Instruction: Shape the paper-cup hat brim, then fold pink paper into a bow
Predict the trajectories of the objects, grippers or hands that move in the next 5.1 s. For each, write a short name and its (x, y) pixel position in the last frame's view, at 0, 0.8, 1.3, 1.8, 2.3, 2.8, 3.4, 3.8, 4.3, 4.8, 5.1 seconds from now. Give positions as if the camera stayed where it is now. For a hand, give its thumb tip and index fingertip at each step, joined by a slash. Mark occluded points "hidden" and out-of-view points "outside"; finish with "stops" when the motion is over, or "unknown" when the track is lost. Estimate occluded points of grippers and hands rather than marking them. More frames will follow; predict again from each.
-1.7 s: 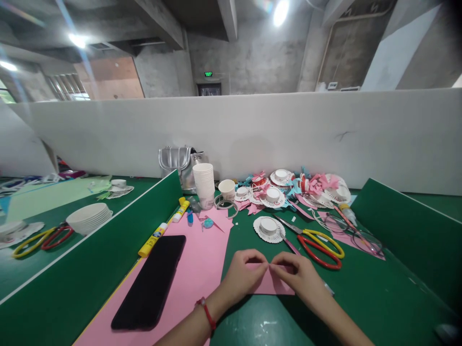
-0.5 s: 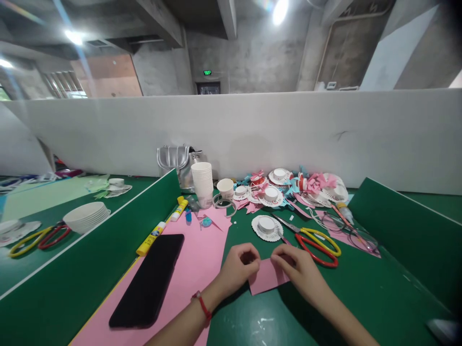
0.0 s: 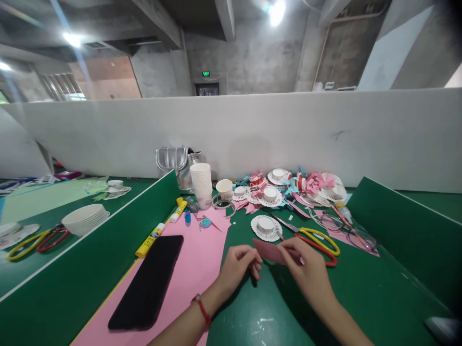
small pink paper square: (273, 253) (267, 258) (267, 258) (269, 259) (270, 262) (269, 257) (270, 260) (266, 252) (253, 240) (257, 243) (256, 243)
pink and black pencil: (322, 285) (322, 285) (322, 285) (322, 285) (322, 285) hidden hidden hidden (292, 249) (298, 235) (311, 233)
left hand: (257, 249)/(259, 262) (258, 247)/(253, 261) (275, 269)/(272, 247) (278, 278)/(279, 258) (279, 280)/(283, 268) (274, 270)/(280, 251) (269, 266)/(274, 251) (257, 251)/(259, 247) (248, 251)/(242, 231) (249, 257)/(249, 233) (250, 257)/(250, 236)
right hand: (280, 249)/(278, 256) (273, 249)/(274, 257) (267, 261)/(273, 267) (266, 266)/(271, 262) (267, 259)/(274, 260) (270, 256)/(273, 256) (269, 259)/(270, 252) (282, 247)/(284, 248) (299, 252)/(297, 256) (295, 237)/(303, 257) (312, 236)/(307, 240)

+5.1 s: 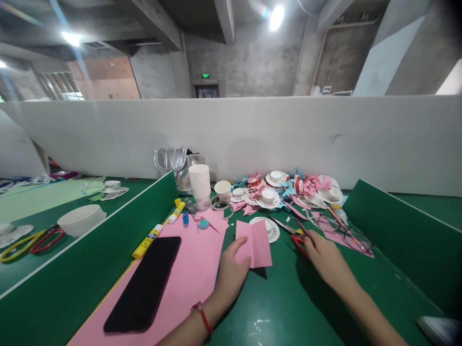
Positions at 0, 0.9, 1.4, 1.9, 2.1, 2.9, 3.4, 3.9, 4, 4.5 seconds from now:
small pink paper square: (253, 244) (262, 245) (263, 246) (265, 246) (264, 247) (264, 251) (268, 262) stops
pink and black pencil: (308, 235) (344, 254) stops
left hand: (247, 259)/(248, 238) (263, 263)/(264, 255) (259, 255)/(259, 257) (259, 252)/(259, 253) (258, 252)/(256, 257) (256, 254)/(245, 262) (266, 266)/(252, 257) (271, 274)/(262, 253) (271, 275)/(263, 255) (271, 272)/(263, 257)
right hand: (308, 238)/(304, 241) (272, 257)/(266, 257) (269, 259)/(266, 253) (271, 254)/(271, 258) (271, 255)/(271, 257) (276, 253)/(285, 252) (271, 257)/(269, 258) (271, 257)/(271, 260) stops

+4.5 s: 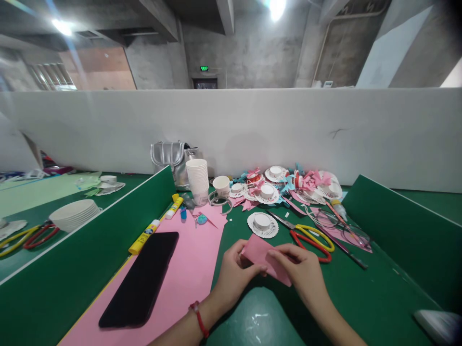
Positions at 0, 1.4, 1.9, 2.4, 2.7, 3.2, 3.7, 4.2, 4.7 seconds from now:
small pink paper square: (266, 259) (256, 263) (256, 263) (255, 269) (253, 267) (260, 256) (263, 247) (264, 246) (256, 257)
left hand: (268, 268)/(261, 252) (258, 243)/(250, 256) (258, 241)/(249, 254) (251, 233)/(251, 246) (249, 237)/(255, 239) (253, 239)/(253, 248) (255, 241)/(254, 250) (255, 244)/(252, 255) (251, 242)/(247, 252)
right hand: (269, 251)/(269, 257) (263, 262)/(263, 271) (263, 261)/(261, 268) (259, 266)/(263, 275) (256, 266)/(262, 278) (264, 254)/(268, 265) (268, 249)/(271, 260) (269, 248)/(272, 259) (262, 256)/(267, 266)

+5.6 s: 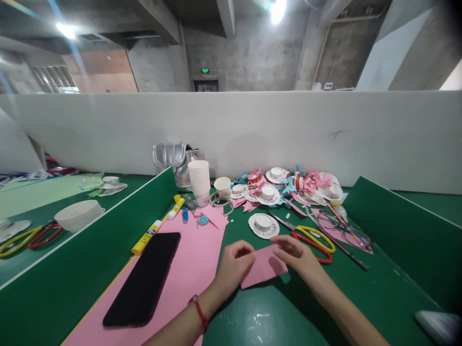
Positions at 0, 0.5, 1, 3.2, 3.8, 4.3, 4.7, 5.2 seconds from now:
small pink paper square: (264, 266) (265, 284) (261, 267) (256, 250) (254, 252) (259, 251) (261, 245) (261, 247)
left hand: (256, 257)/(257, 260) (260, 269)/(265, 275) (251, 257)/(255, 261) (248, 243)/(247, 249) (261, 255)/(255, 247) (248, 246)/(248, 248) (241, 252)/(251, 244) (258, 262)/(260, 261)
right hand: (269, 255)/(266, 251) (269, 269)/(267, 273) (284, 254)/(284, 255) (269, 268)/(261, 269) (259, 255)/(255, 255) (278, 250)/(278, 250) (276, 260)/(270, 256) (268, 255)/(274, 241)

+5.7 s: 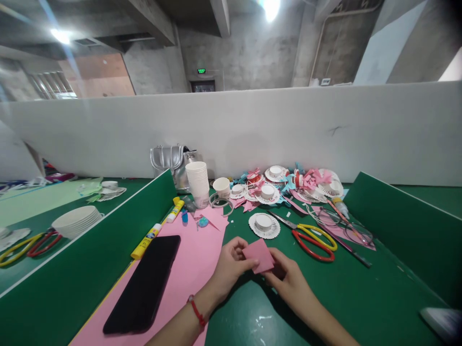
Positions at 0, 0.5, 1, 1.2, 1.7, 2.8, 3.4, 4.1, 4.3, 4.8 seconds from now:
small pink paper square: (259, 257) (260, 262) (263, 258) (263, 260) (264, 258) (264, 265) (264, 262) (260, 252) stops
left hand: (261, 262)/(249, 254) (261, 261)/(257, 269) (260, 258)/(257, 266) (263, 261)/(258, 268) (258, 254)/(256, 262) (260, 256)/(251, 274) (268, 267)/(266, 276) (261, 258)/(261, 262) (260, 258)/(262, 266) (260, 262)/(261, 267)
right hand: (261, 270)/(255, 262) (263, 262)/(261, 267) (271, 252)/(273, 263) (265, 260)/(271, 270) (270, 254)/(272, 267) (267, 261)/(274, 271) (269, 257)/(269, 259) (268, 267)/(262, 272) (268, 268)/(260, 267) (267, 270)/(260, 267)

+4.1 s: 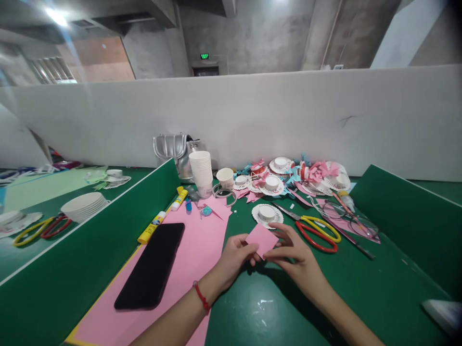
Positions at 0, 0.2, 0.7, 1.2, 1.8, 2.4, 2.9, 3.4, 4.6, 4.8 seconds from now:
left hand: (262, 246)/(262, 250) (262, 247)/(263, 254) (261, 250)/(262, 255) (264, 248)/(262, 256) (266, 251)/(266, 249) (266, 250)/(265, 252) (270, 252)/(267, 255) (269, 250)/(258, 251) (272, 256)/(253, 239) (271, 255)/(251, 238)
right hand: (270, 255)/(264, 259) (270, 255)/(262, 255) (269, 257)/(262, 255) (268, 259)/(267, 258) (272, 254)/(271, 252) (268, 253)/(268, 254) (270, 252)/(271, 254) (269, 249)/(273, 255) (267, 257)/(284, 246) (266, 257)/(284, 246)

